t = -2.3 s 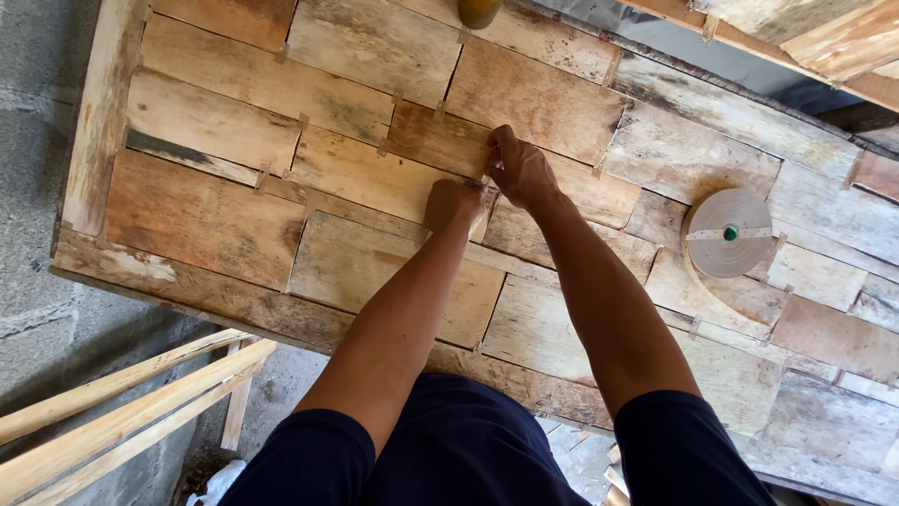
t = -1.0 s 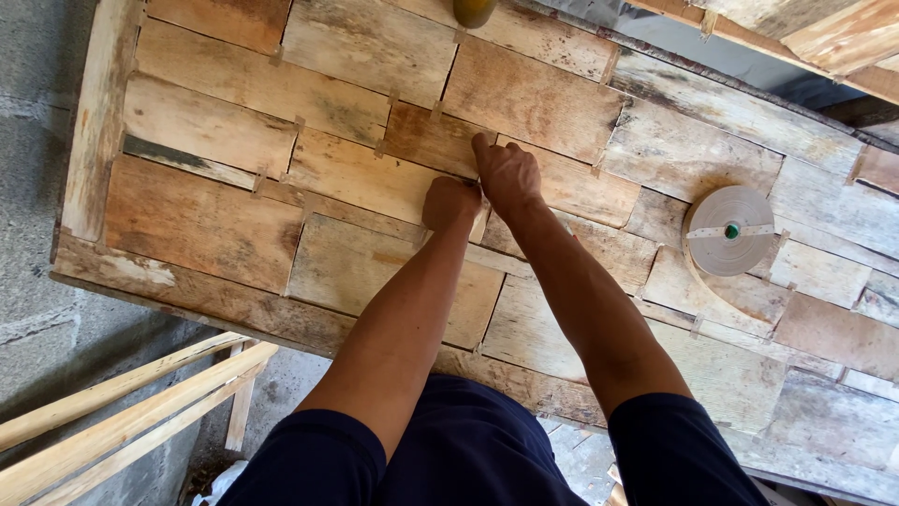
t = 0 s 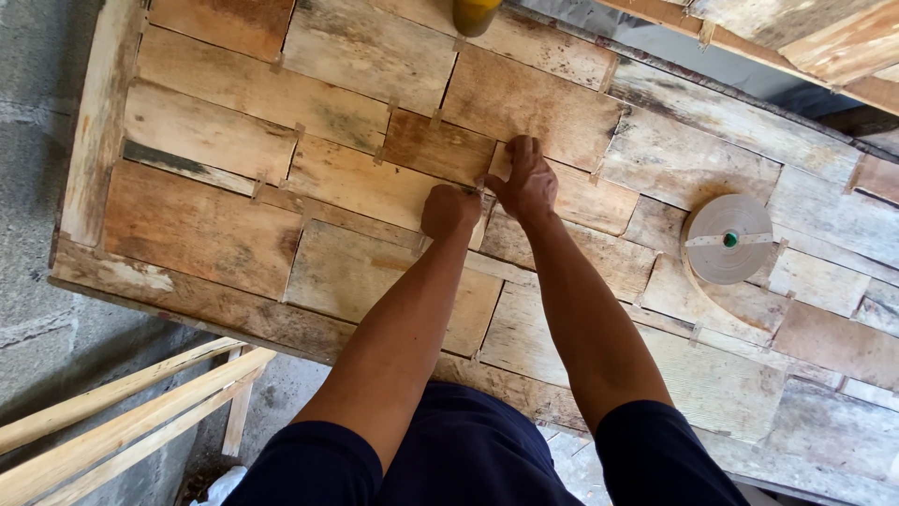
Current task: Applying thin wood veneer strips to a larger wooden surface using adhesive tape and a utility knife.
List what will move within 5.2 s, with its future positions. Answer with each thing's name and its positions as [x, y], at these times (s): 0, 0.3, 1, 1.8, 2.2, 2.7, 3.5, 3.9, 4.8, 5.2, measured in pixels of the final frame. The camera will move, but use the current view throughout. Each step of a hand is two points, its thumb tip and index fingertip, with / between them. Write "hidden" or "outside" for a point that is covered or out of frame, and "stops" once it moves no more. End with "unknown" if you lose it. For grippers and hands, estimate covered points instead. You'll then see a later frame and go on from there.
red utility knife: hidden hidden [579, 254] [579, 254] [581, 254] [565, 244] [510, 196] [506, 196] [571, 231] [571, 236]
strip of brown paper tape: [480, 200] [473, 212] [470, 225] [474, 209] [470, 215] [472, 209] [469, 216] [465, 222] [445, 220] [258, 263]
left hand: [483, 190]/[461, 204] [471, 177]/[470, 205] [474, 194]/[465, 208] [475, 192]/[460, 200] [475, 190]/[467, 201] [475, 196]/[476, 197] [471, 191]/[467, 196] [469, 193]/[470, 195] [440, 185]/[444, 182] [220, 250]/[217, 242]
right hand: [483, 176]/[513, 147] [485, 184]/[510, 148] [480, 192]/[510, 143] [571, 320]/[606, 299] [560, 278]/[594, 260] [563, 256]/[575, 248] [523, 206]/[524, 195] [522, 204]/[523, 194] [565, 241]/[581, 235] [558, 244]/[579, 228]

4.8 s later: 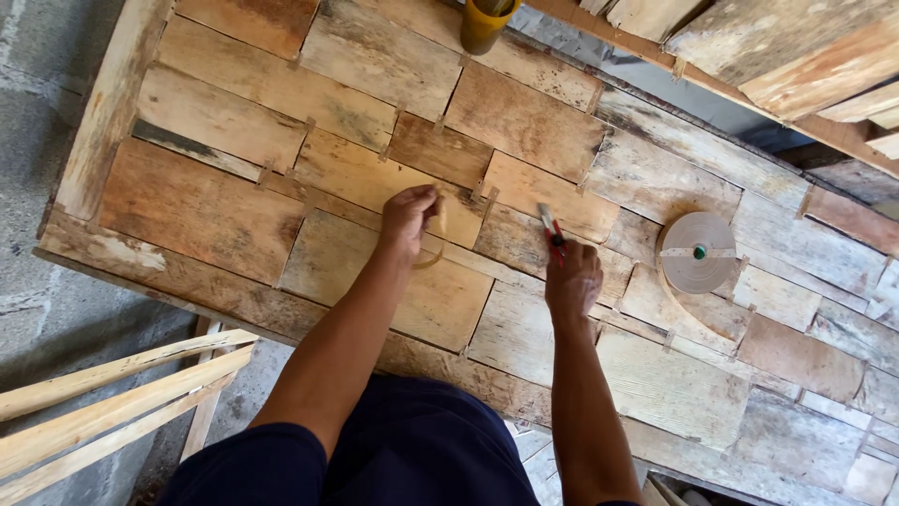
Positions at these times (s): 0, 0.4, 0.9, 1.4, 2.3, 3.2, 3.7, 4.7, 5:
red utility knife: [555, 236] [555, 239] [553, 262] [553, 262] [553, 262] [553, 262] hidden hidden hidden
strip of brown paper tape: [440, 225] [268, 246] [223, 285] [427, 267] [440, 272] [491, 187] [481, 168] stops
left hand: [437, 192]/[440, 190] [234, 230]/[232, 223] [209, 269]/[207, 261] [425, 263]/[428, 262] [435, 261]/[452, 231] [486, 191]/[484, 193] [488, 162]/[475, 186] [476, 163]/[464, 170] [478, 167]/[465, 174]
right hand: [549, 248]/[563, 243] [542, 250]/[561, 236] [477, 224]/[484, 185] [441, 258]/[445, 218] [446, 273]/[448, 273] [502, 163]/[515, 147] [490, 140]/[497, 126] [489, 133]/[490, 124] [490, 143]/[498, 112]

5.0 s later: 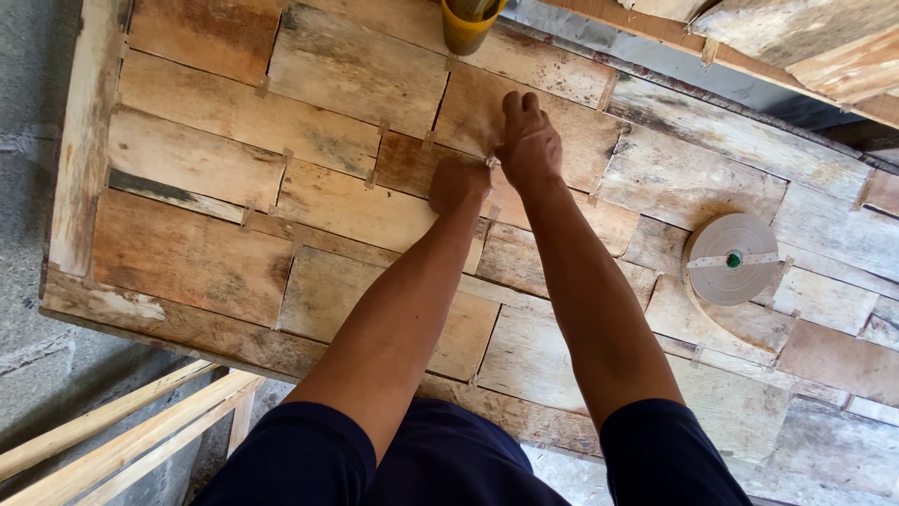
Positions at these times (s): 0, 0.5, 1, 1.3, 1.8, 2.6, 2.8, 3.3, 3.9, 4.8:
red utility knife: hidden hidden hidden hidden hidden [571, 258] [550, 212] [529, 184] [527, 181] [561, 342]
strip of brown paper tape: [490, 169] [489, 176] [476, 203] [478, 204] [477, 205] [479, 211] [477, 213] [473, 219] [473, 219] [273, 250]
left hand: [487, 173]/[472, 179] [490, 172]/[473, 186] [481, 154]/[482, 180] [495, 170]/[479, 194] [485, 178]/[483, 191] [487, 175]/[490, 185] [489, 176]/[491, 186] [486, 183]/[485, 179] [485, 180]/[485, 177] [244, 237]/[240, 232]
right hand: [500, 144]/[508, 109] [491, 153]/[526, 124] [487, 164]/[519, 125] [490, 164]/[522, 126] [560, 220]/[572, 205] [572, 273]/[586, 260] [556, 226]/[567, 213] [541, 191]/[541, 179] [543, 186]/[540, 177] [568, 355]/[577, 340]

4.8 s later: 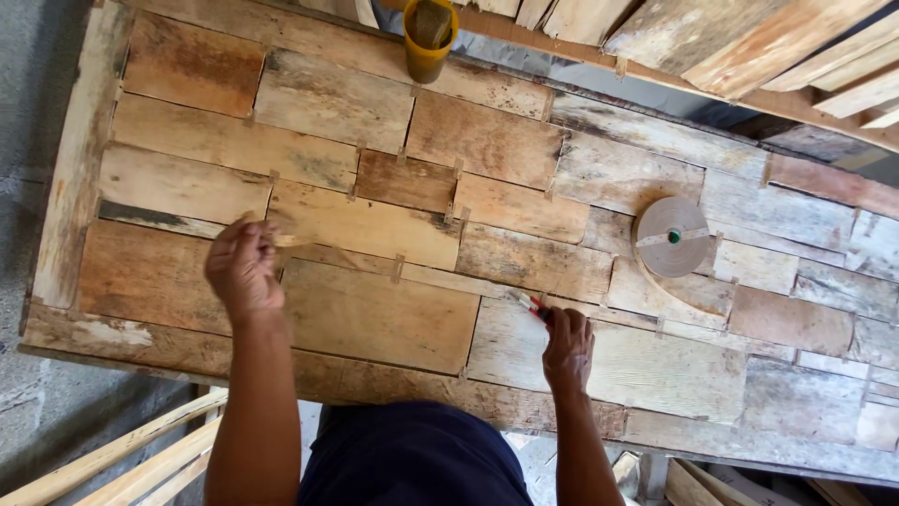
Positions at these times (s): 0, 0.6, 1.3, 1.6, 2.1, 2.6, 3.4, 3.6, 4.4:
red utility knife: [539, 309] [558, 321] stops
strip of brown paper tape: [278, 235] [435, 273] [419, 358] [421, 350] [466, 274] [535, 269] [574, 286] [586, 296] [564, 184]
left hand: [254, 222]/[249, 220] [431, 277]/[433, 275] [402, 387]/[398, 378] [401, 366]/[399, 355] [463, 280]/[463, 270] [535, 277]/[535, 261] [563, 282]/[526, 216] [532, 231]/[509, 201] [565, 176]/[561, 183]
right hand: [548, 324]/[553, 307] [546, 271]/[560, 251] [570, 112]/[575, 95] [574, 109]/[579, 103] [595, 241]/[603, 219] [577, 325]/[575, 309] [584, 289]/[606, 267] [587, 296]/[609, 289] [590, 145]/[604, 130]

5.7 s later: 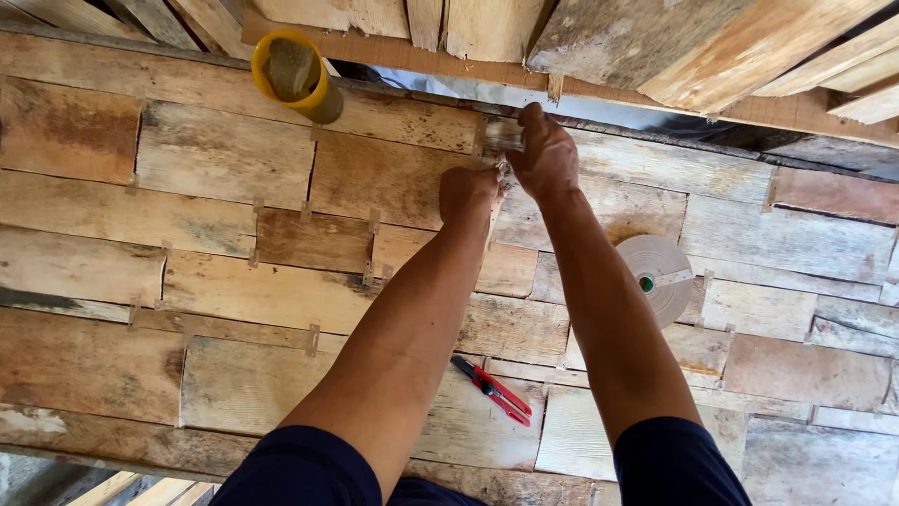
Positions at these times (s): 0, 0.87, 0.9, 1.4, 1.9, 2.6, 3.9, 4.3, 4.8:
red utility knife: [490, 389] [490, 389] [490, 389] [490, 389] [490, 389] [499, 379] [545, 179] [545, 182] [545, 187]
strip of brown paper tape: [496, 211] [486, 224] [486, 223] [484, 230] [489, 221] stops
left hand: [498, 171]/[498, 183] [487, 156]/[493, 172] [486, 155]/[492, 170] [489, 172]/[491, 177] [494, 164]/[496, 164] stops
right hand: [512, 147]/[528, 118] [504, 148]/[535, 125] [501, 150]/[534, 126] [494, 152]/[528, 129] [515, 288]/[519, 279] [509, 386]/[517, 378] [555, 185]/[563, 182] [551, 191]/[561, 187] [554, 195]/[561, 192]

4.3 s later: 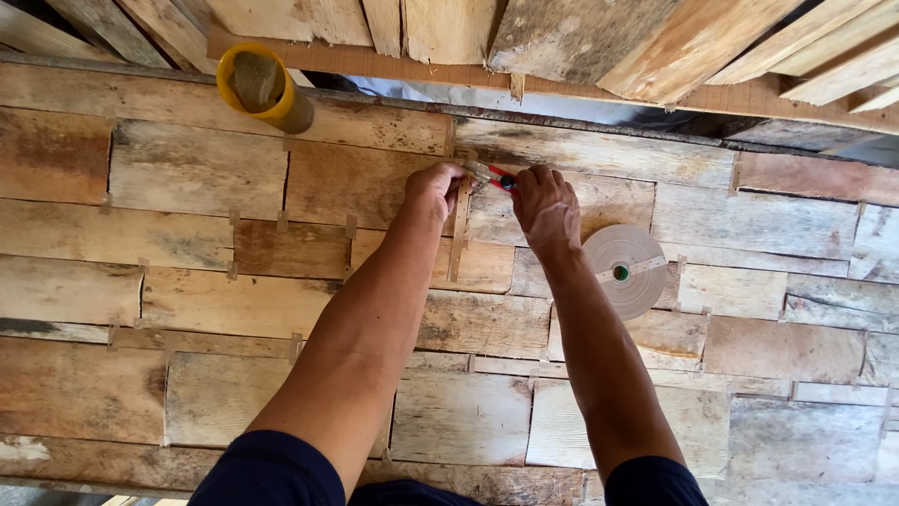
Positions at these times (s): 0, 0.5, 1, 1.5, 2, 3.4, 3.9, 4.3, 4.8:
red utility knife: [504, 180] [506, 185] [564, 212] [556, 279] [549, 196] [524, 129] stops
strip of brown paper tape: [458, 232] [459, 227] [432, 227] [194, 388] [275, 495] outside outside outside outside
left hand: [464, 170]/[463, 168] [462, 167]/[461, 165] [412, 166]/[413, 174] [182, 379]/[179, 377] [265, 491]/[262, 483] outside outside/[290, 503] outside outside
right hand: [513, 190]/[522, 185] [517, 194]/[523, 190] [547, 219]/[556, 205] [551, 274]/[546, 268] [525, 196]/[539, 183] [497, 140]/[514, 133] [500, 147]/[514, 139] [506, 139]/[522, 134] [502, 150]/[510, 143]

